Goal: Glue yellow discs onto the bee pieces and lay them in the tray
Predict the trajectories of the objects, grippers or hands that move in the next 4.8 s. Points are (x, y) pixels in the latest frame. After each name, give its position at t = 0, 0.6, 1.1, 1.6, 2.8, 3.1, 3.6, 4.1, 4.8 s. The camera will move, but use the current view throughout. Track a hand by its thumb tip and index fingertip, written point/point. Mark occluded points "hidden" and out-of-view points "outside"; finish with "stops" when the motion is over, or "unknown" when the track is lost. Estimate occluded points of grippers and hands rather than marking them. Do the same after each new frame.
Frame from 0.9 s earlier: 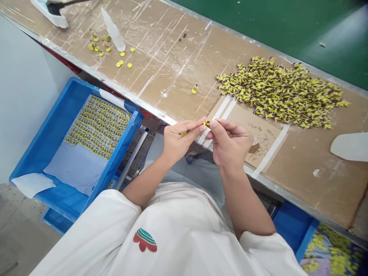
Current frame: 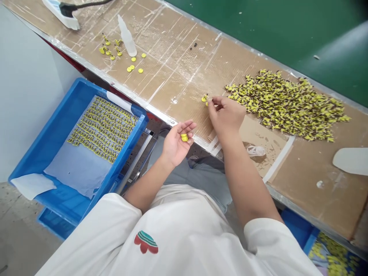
handful of yellow discs: (185, 137) (182, 137) (192, 138) (212, 155) (241, 140) (245, 128) hidden hidden hidden
yellow disc: hidden hidden hidden (222, 150) (251, 130) (257, 118) (270, 107) (257, 116) (248, 122)
yellow and brown bee piece: hidden hidden hidden hidden (272, 119) (280, 118) (292, 140) (286, 144) (280, 154)
left hand: (183, 123)/(192, 122) (180, 123)/(191, 119) (191, 124)/(201, 123) (223, 140)/(228, 145) (251, 125)/(252, 123) (255, 114)/(259, 111) (270, 107)/(271, 100) (252, 118)/(261, 109) (245, 123)/(250, 117)
right hand: (210, 101)/(210, 101) (210, 104)/(216, 99) (196, 144)/(197, 136) (222, 157)/(227, 147) (271, 123)/(275, 116) (282, 123)/(280, 121) (296, 145)/(290, 140) (281, 146)/(287, 141) (283, 157)/(288, 154)

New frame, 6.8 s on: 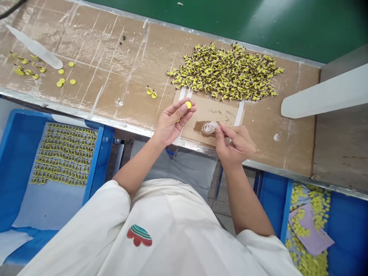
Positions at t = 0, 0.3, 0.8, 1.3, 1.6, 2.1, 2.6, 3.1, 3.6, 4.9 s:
handful of yellow discs: hidden hidden hidden (192, 140) (192, 140) (193, 140) (193, 139) (191, 140) (182, 144) (149, 136)
yellow disc: (188, 105) (188, 104) (212, 128) (215, 134) (215, 134) (216, 135) (215, 137) (213, 137) (205, 134) (165, 127)
yellow and brown bee piece: (217, 125) (226, 128) (249, 130) (226, 135) (224, 136) (223, 136) (220, 136) (216, 137) (207, 133) (167, 126)
left hand: (185, 106)/(186, 98) (184, 106)/(185, 98) (211, 131)/(213, 122) (213, 133)/(217, 126) (214, 134)/(218, 128) (216, 135)/(218, 128) (216, 136)/(217, 129) (214, 138)/(214, 131) (208, 140)/(208, 129) (166, 129)/(167, 125)
right hand: (218, 129)/(218, 124) (232, 126)/(236, 122) (255, 132)/(262, 128) (228, 137)/(242, 133) (226, 139)/(238, 133) (226, 139)/(236, 134) (222, 144)/(232, 138) (218, 144)/(226, 138) (210, 137)/(217, 132) (168, 128)/(174, 124)

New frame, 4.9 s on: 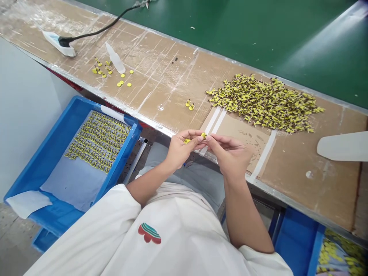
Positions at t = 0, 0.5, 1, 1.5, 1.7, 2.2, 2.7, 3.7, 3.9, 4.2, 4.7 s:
handful of yellow discs: (187, 140) (181, 139) (175, 136) (171, 137) (172, 136) (174, 137) (191, 141) hidden hidden hidden hidden
yellow disc: (204, 136) (196, 134) (190, 130) (196, 112) stops
yellow and brown bee piece: (205, 136) (198, 134) (192, 130) (198, 110) stops
yellow disc: hidden hidden hidden hidden hidden hidden (197, 135) (200, 129) (200, 128) (203, 126) (215, 117)
yellow and brown bee piece: hidden hidden hidden hidden hidden hidden hidden (248, 115) (247, 116) (264, 119) (270, 142)
left hand: (207, 138)/(205, 134) (197, 136)/(197, 132) (190, 133)/(190, 127) (173, 125)/(182, 120) (171, 125)/(181, 120) (173, 126)/(183, 121) (198, 126)/(203, 126) (199, 132)/(201, 125) (198, 130)/(201, 123) (200, 129)/(203, 122) (212, 120)/(215, 111)
right hand: (208, 137)/(211, 135) (200, 134)/(203, 133) (193, 131)/(196, 128) (200, 110)/(201, 106) (197, 111)/(199, 106) (178, 141)/(180, 134) (199, 138)/(201, 127) (247, 118)/(249, 114) (248, 119)/(248, 115) (264, 117)/(266, 114) (269, 143)/(269, 141)

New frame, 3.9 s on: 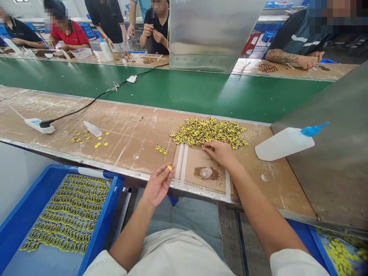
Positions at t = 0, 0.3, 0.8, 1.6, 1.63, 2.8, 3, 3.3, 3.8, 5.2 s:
yellow disc: (170, 168) (172, 165) (179, 156) (181, 156) (181, 156) (181, 158) (181, 158) (181, 158) (181, 158) (198, 175)
yellow and brown bee piece: (204, 146) (213, 147) (225, 162) (223, 161) (223, 161) (208, 172) (209, 171) (214, 174) (209, 173) (204, 175)
left hand: (169, 170)/(169, 164) (171, 168)/(171, 162) (177, 159)/(177, 152) (180, 159)/(181, 153) (180, 159)/(181, 153) (179, 159)/(180, 153) (180, 159)/(181, 154) (180, 159)/(180, 154) (181, 159)/(182, 154) (197, 173)/(200, 170)
right hand: (204, 149)/(204, 146) (212, 146)/(213, 143) (225, 164)/(225, 162) (225, 163)/(224, 160) (225, 163)/(224, 160) (210, 172)/(212, 171) (212, 172)/(213, 171) (217, 175)/(218, 170) (211, 174)/(212, 170) (209, 176)/(213, 171)

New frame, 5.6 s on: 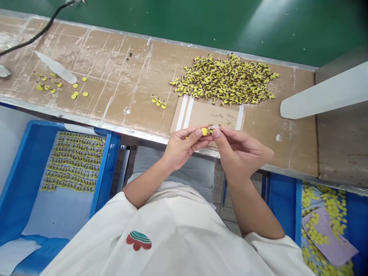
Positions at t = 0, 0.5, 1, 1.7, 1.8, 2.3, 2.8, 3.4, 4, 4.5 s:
handful of yellow discs: hidden hidden (184, 139) (164, 138) (160, 139) (152, 134) (147, 133) (153, 136) (174, 145) (174, 143)
yellow disc: (204, 132) (204, 133) (202, 133) (179, 128) (176, 128) (164, 119) (166, 112) stops
yellow and brown bee piece: (211, 131) (208, 133) (205, 133) (182, 128) (177, 127) (166, 118) (167, 110) stops
left hand: (203, 130)/(207, 127) (203, 131)/(206, 128) (202, 132)/(204, 128) (181, 129)/(182, 123) (176, 129)/(178, 122) (164, 122)/(164, 117) (144, 121)/(152, 117) (150, 127)/(157, 119) (176, 131)/(184, 129) (180, 130)/(182, 126)
right hand: (215, 133)/(222, 127) (213, 136)/(218, 130) (207, 138)/(213, 130) (185, 127)/(186, 124) (180, 127)/(182, 124) (166, 116)/(171, 109) (167, 111)/(169, 104) (157, 142)/(160, 132) (181, 139)/(185, 129) (224, 107)/(229, 101)

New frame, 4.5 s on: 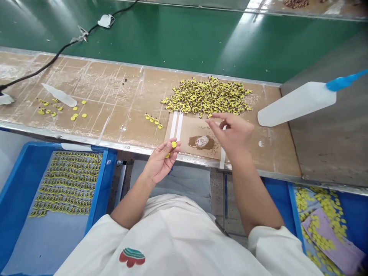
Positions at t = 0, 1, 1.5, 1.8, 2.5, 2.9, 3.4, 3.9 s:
handful of yellow discs: (167, 156) hidden hidden (170, 149) (170, 148) (169, 149) (169, 148) hidden
yellow disc: (174, 144) (175, 141) (173, 140) (175, 137) (175, 138) (174, 138) (175, 138) (178, 139)
yellow and brown bee piece: (209, 117) (213, 117) (218, 118) (211, 138) (204, 140) (207, 144) (205, 141) (216, 140)
left hand: (172, 143)/(174, 140) (174, 143)/(173, 137) (172, 141)/(172, 135) (174, 137)/(176, 133) stops
right hand: (208, 122)/(212, 117) (215, 117)/(212, 117) (220, 120)/(225, 115) (213, 138)/(216, 135) (205, 141)/(207, 139) (209, 143)/(212, 140) (207, 141)/(209, 140) (219, 137)/(222, 136)

